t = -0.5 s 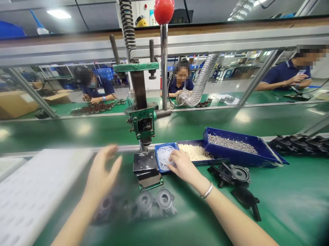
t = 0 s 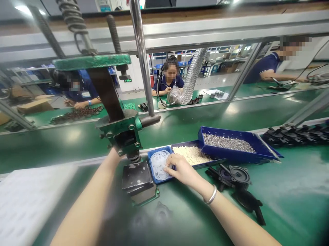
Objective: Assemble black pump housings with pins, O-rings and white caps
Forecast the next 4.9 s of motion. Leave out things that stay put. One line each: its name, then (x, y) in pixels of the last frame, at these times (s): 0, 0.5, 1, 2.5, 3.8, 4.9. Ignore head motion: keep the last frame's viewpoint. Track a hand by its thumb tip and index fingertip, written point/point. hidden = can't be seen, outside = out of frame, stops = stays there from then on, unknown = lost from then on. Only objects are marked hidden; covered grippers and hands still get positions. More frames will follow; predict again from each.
bunch of translucent white O-rings: hidden hidden hidden hidden (168, 166) (115, 245)
right hand: (151, 171)/(155, 170) (154, 164)/(157, 168) (154, 163)/(157, 167) (154, 164)/(157, 167) (153, 166)/(156, 169) outside

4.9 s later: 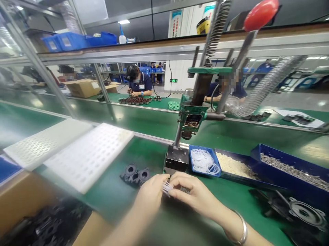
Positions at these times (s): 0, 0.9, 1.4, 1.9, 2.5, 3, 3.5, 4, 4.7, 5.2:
bunch of translucent white O-rings: (167, 189) (134, 192) (120, 194) (123, 194) (120, 189) (129, 198) (128, 191) (131, 192) (132, 202) (122, 193)
translucent white O-ring: hidden hidden hidden hidden hidden (133, 183) (131, 181) (132, 185) (141, 173) (137, 173)
left hand: (148, 186)/(157, 179) (100, 189)/(106, 188) (112, 188)/(114, 189) (113, 190)/(116, 187) (109, 181)/(114, 182) (117, 193)/(124, 184) (116, 186)/(121, 173) (117, 191)/(124, 182) (123, 194)/(127, 193) (114, 185)/(118, 179)
right hand: (156, 192)/(156, 197) (117, 166)/(117, 168) (119, 170)/(109, 166) (125, 171)/(117, 167) (114, 187)/(114, 181) (121, 182)/(131, 184) (117, 178)/(126, 183) (121, 171)/(129, 177) (131, 169)/(134, 171) (128, 168)/(133, 173)

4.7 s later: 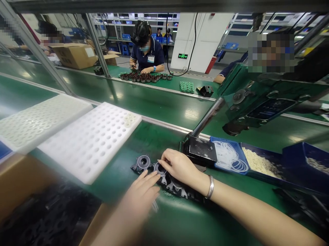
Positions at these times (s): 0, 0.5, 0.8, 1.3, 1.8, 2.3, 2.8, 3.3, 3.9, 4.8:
bunch of translucent white O-rings: (155, 205) (143, 194) (156, 199) (165, 207) (170, 207) (171, 208) (167, 208) (165, 209) (160, 212) (159, 210)
translucent white O-ring: (160, 168) (162, 172) (168, 180) (178, 192) (180, 193) (180, 191) (175, 195) (173, 196) (170, 200) (165, 196)
left hand: (142, 194)/(147, 193) (131, 185)/(135, 177) (148, 184)/(146, 180) (154, 189)/(154, 188) (154, 191)/(160, 191) (154, 193)/(160, 193) (151, 192)/(156, 194) (148, 195)/(156, 195) (145, 195)/(150, 193) (142, 196)/(150, 193)
right hand: (147, 163)/(151, 166) (149, 165)/(156, 172) (155, 172)/(162, 180) (165, 189)/(158, 185) (169, 196)/(159, 189) (167, 179)/(162, 179) (164, 196)/(155, 189) (158, 192)/(152, 189) (162, 198)/(154, 191) (156, 201)/(147, 192)

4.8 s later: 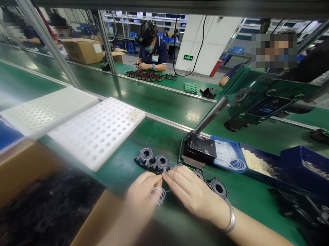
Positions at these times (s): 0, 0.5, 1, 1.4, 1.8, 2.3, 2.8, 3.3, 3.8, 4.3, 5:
bunch of translucent white O-rings: (159, 195) (161, 199) (159, 197) (149, 193) (143, 191) (143, 188) hidden hidden hidden (164, 193) (174, 201)
translucent white O-ring: (167, 183) (166, 180) (168, 183) (159, 180) (153, 177) (163, 163) stops
left hand: (144, 183)/(152, 181) (146, 184)/(152, 183) (146, 183)/(151, 182) (136, 181)/(140, 178) (132, 177)/(135, 176) (131, 174)/(139, 171) (147, 181)/(152, 175) (148, 181)/(152, 175) (148, 183)/(153, 175) (148, 180)/(154, 174) (157, 189)/(169, 177)
right hand: (158, 187)/(150, 179) (158, 170)/(152, 168) (160, 179)/(154, 173) (157, 175)/(162, 179) (154, 189)/(151, 180) (153, 160)/(157, 163) (155, 161)/(149, 153) (163, 168)/(155, 159) (164, 178)/(156, 166) (166, 186)/(158, 176) (170, 183)/(175, 189)

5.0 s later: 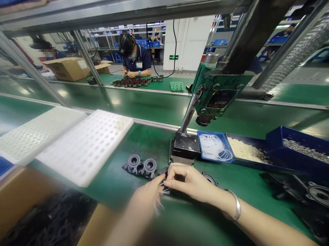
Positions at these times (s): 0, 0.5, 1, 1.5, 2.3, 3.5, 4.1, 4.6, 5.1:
bunch of translucent white O-rings: (159, 202) hidden hidden hidden (181, 212) hidden hidden hidden hidden
translucent white O-ring: (165, 185) (167, 175) (167, 175) (170, 179) stops
translucent white O-ring: hidden hidden hidden hidden (183, 195) (185, 179) (186, 182) stops
translucent white O-ring: hidden hidden hidden hidden hidden hidden hidden (205, 217) (215, 204)
left hand: (143, 192)/(153, 178) (144, 196)/(152, 186) (153, 198)/(158, 187) (153, 199)/(158, 188) (166, 193)/(170, 183) (171, 204)/(178, 193) (168, 204)/(178, 195) (188, 202)/(194, 210) (189, 207)/(194, 201)
right hand: (151, 184)/(158, 189) (156, 170)/(160, 174) (164, 178)/(152, 171) (173, 193)/(159, 186) (175, 191)/(179, 196) (184, 181)/(172, 173) (197, 199)/(184, 186) (196, 212)/(200, 215) (206, 190)/(212, 200)

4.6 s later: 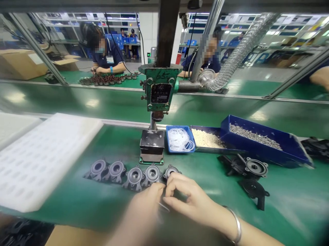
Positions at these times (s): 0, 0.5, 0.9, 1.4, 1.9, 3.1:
translucent white O-ring: (164, 204) (174, 190) (172, 177) (171, 177) (172, 177) (174, 178)
left hand: (147, 195)/(154, 201) (149, 199)/(156, 191) (156, 200)/(161, 192) (157, 202)/(161, 194) (161, 204)/(163, 195) (172, 133)/(174, 131)
right hand: (152, 203)/(156, 205) (164, 180)/(169, 187) (163, 171)/(168, 177) (165, 181)/(156, 172) (177, 187)/(168, 175) (180, 165)/(175, 167)

